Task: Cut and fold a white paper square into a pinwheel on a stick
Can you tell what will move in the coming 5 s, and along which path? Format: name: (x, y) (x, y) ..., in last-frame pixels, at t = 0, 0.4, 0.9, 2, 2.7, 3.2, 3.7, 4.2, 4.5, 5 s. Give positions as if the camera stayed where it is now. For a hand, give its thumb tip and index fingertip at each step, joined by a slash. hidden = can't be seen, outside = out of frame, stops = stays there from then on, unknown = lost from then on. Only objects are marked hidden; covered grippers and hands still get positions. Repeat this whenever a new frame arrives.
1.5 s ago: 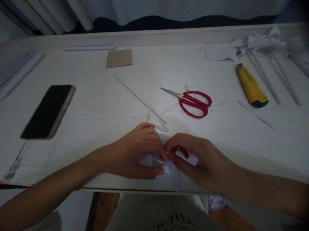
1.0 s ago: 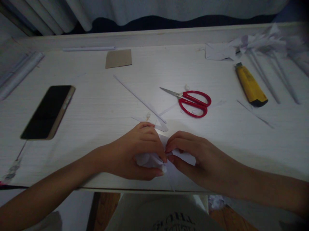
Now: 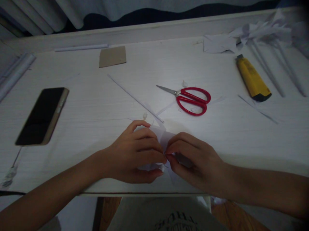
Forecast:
left hand: (160, 170)/(166, 163) (161, 169)/(166, 163) (160, 170)/(165, 164) (160, 171)/(163, 166) (162, 167)/(163, 169) (163, 167)/(162, 170) (161, 166)/(162, 167) (163, 167)/(163, 160) (162, 164)/(164, 158) (159, 159)/(166, 153)
right hand: (171, 159)/(167, 159) (173, 159)/(168, 160) (172, 159)/(167, 159) (171, 163)/(170, 165) (170, 162)/(172, 167) (169, 161)/(172, 167) (170, 159)/(170, 165) (172, 161)/(168, 161) (172, 162)/(166, 163) (175, 155)/(167, 155)

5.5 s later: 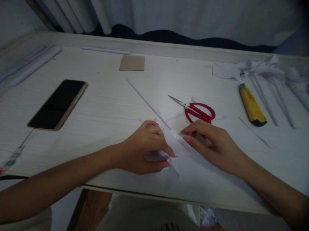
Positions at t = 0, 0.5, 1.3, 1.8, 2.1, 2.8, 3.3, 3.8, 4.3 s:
white paper pinwheel: (169, 153) (171, 156) (171, 158) (170, 159) (170, 160) (172, 151) (169, 150) (173, 152) (171, 150)
left hand: (167, 165)/(174, 160) (167, 172)/(176, 168) (166, 163)/(173, 162) (166, 163)/(172, 158) (165, 161)/(166, 162) (165, 157)/(153, 157) (161, 150)/(153, 151) (170, 157)/(160, 152) (164, 150)/(169, 142)
right hand: (187, 139)/(183, 135) (176, 145)/(173, 139) (180, 153)/(172, 152) (179, 158)/(175, 159) (179, 162)/(177, 161) (182, 157)/(179, 155) (182, 154)/(179, 154) (183, 153)/(180, 153) (178, 160)/(173, 155)

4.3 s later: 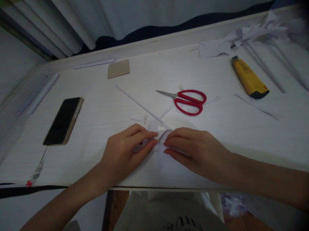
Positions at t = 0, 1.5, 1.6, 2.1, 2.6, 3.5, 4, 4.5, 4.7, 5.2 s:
white paper pinwheel: (161, 142) (159, 141) (159, 141) (159, 141) (159, 141) (158, 141) (158, 141) (158, 141) (157, 140) (152, 150)
left hand: (154, 144)/(158, 135) (156, 142)/(156, 142) (155, 143)/(156, 142) (155, 143)/(157, 143) (155, 143)/(157, 143) (155, 143)/(157, 143) (154, 144)/(157, 146) (154, 143)/(156, 145) (153, 142)/(155, 142) (151, 137)/(152, 137)
right hand: (169, 151)/(166, 147) (170, 151)/(167, 148) (169, 152)/(167, 149) (167, 153)/(165, 150) (167, 155)/(165, 150) (166, 155)/(164, 151) (167, 155)/(164, 151) (167, 153)/(165, 151) (166, 153)/(164, 151) (163, 144)/(156, 135)

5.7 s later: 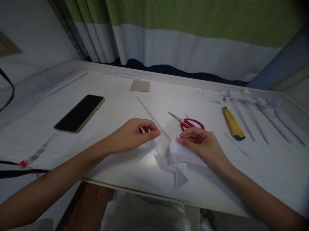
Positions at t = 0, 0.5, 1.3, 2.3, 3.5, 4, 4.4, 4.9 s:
white paper pinwheel: (176, 159) (186, 124) (180, 127) (167, 144) (172, 142) (174, 137) (173, 138) (173, 140)
left hand: (162, 133)/(160, 136) (169, 127)/(172, 138) (167, 121)/(170, 132) (158, 126)/(151, 138) (170, 154)/(165, 144) (172, 147)/(168, 141) (170, 144)/(168, 141) (170, 144)/(169, 143)
right hand: (179, 141)/(182, 138) (201, 129)/(205, 121) (190, 133)/(188, 130) (175, 143)/(172, 141) (182, 147)/(177, 143) (184, 144)/(179, 140) (184, 144)/(178, 140) (184, 142)/(178, 137)

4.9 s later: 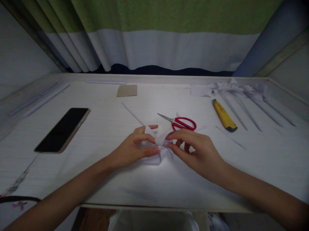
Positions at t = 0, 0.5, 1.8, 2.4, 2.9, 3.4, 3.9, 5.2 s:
right hand: (172, 146)/(166, 142) (170, 149)/(165, 145) (171, 148)/(164, 145) (172, 148)/(164, 144) (171, 148)/(165, 144) (171, 149)/(164, 145) (172, 148)/(164, 146) (171, 139)/(179, 128)

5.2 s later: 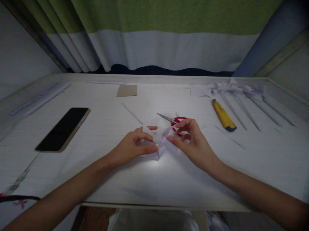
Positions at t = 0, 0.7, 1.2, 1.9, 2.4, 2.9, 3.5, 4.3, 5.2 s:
right hand: (170, 138)/(178, 128) (165, 142)/(170, 134) (166, 142)/(173, 137) (168, 140)/(172, 137) (169, 140)/(167, 136) (166, 143)/(163, 137) (167, 143)/(163, 143) stops

